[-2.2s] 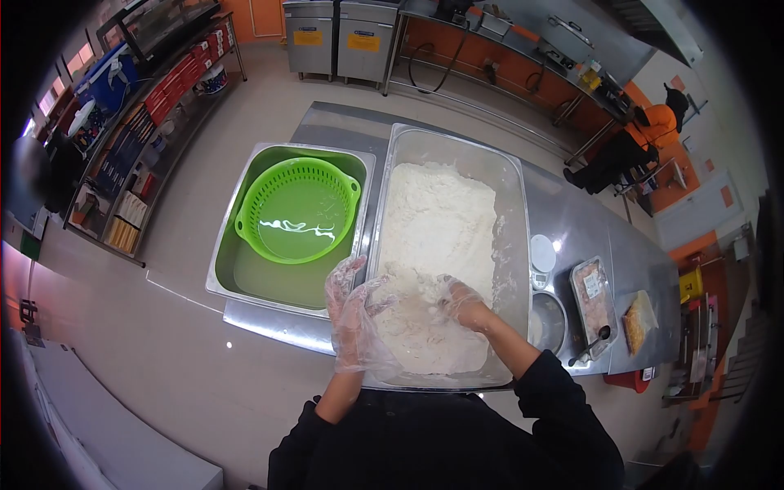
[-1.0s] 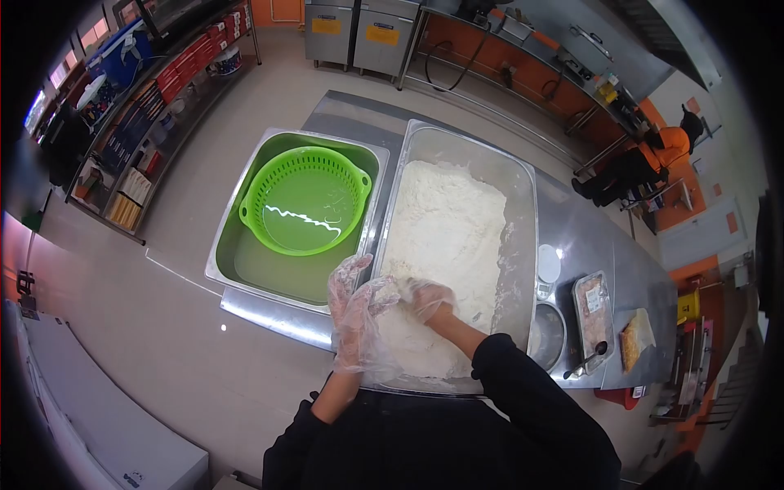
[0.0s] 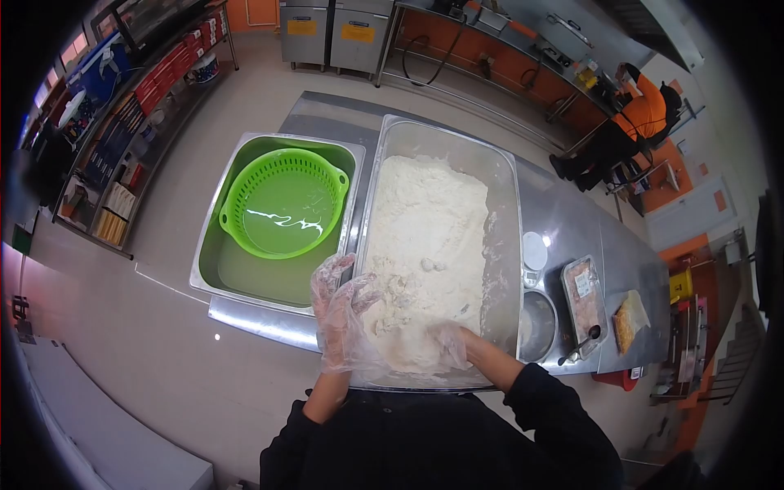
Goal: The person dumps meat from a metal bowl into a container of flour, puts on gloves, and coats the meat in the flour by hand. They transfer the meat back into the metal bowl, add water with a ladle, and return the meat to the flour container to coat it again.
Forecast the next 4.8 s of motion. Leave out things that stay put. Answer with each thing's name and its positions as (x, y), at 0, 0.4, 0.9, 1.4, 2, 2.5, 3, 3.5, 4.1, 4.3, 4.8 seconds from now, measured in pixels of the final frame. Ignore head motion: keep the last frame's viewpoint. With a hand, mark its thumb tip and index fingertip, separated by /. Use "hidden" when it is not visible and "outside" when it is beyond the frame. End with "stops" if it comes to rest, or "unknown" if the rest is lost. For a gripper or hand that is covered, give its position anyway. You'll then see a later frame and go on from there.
flour-coated meat pieces: (410, 312) (415, 295) (393, 305) (410, 281) (394, 303) (415, 303) (396, 312) (411, 292) (398, 282) (413, 302) (412, 311)
left hand: (351, 287)/(337, 258) (350, 287)/(333, 258) (348, 284)/(333, 260) (348, 287)/(333, 260) (348, 288)/(333, 262) (347, 289)/(334, 263) (347, 287)/(333, 261) (355, 288)/(341, 262) (404, 254)/(400, 240) (399, 296)/(397, 288) (409, 307)/(407, 305)
right hand: (431, 334)/(425, 339) (429, 261)/(440, 250) (377, 324)/(379, 301) (404, 264)/(403, 264) (379, 314)/(388, 292) (435, 321)/(436, 312) (375, 341)/(372, 296) (397, 319)/(394, 286) (402, 284)/(395, 276) (432, 313)/(424, 308) (416, 305)/(406, 300)

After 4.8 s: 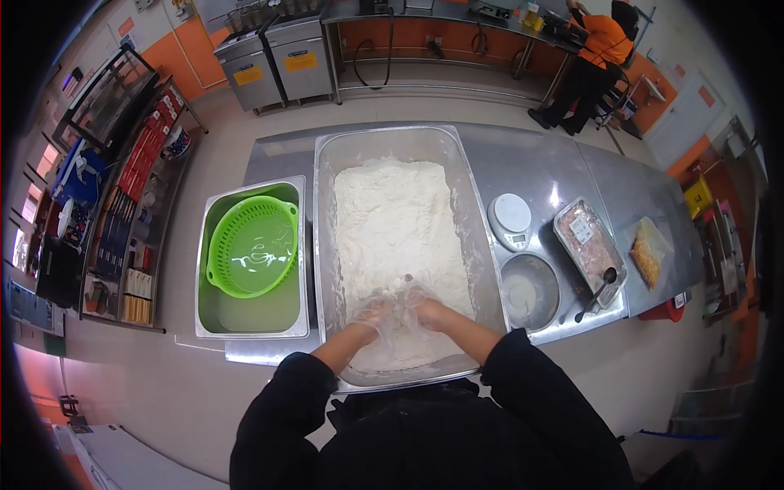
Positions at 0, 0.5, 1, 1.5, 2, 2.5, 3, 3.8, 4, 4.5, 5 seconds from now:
flour-coated meat pieces: (398, 309) (399, 330) (389, 296) (402, 330) (390, 301) (402, 333) (409, 320) (404, 317) (405, 332) (398, 301) (393, 303)
left hand: (393, 306)/(394, 305) (401, 328)/(401, 325) (385, 272)/(377, 262) (395, 326)/(395, 331) (387, 297)/(381, 284) (403, 323)/(404, 326) (398, 318)/(387, 316) (381, 319)/(370, 296) (397, 341)/(395, 315) (379, 282)/(370, 286) (388, 245)/(375, 226)
right hand: (398, 303)/(390, 300) (389, 327)/(385, 324) (401, 303)/(407, 298) (395, 331)/(393, 331) (400, 299)/(400, 292) (400, 327)/(398, 320) (429, 326)/(419, 310) (444, 315)/(435, 291) (417, 342)/(406, 310) (416, 277)/(426, 259) (431, 234)/(435, 217)

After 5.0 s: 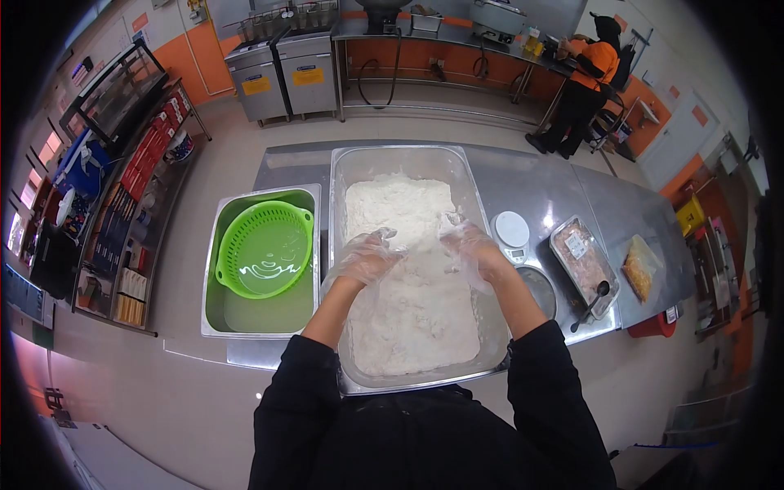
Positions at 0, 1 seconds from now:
left hand: (401, 253)/(388, 235) (372, 238)/(370, 240)
right hand: (443, 243)/(446, 228) (409, 243)/(411, 240)

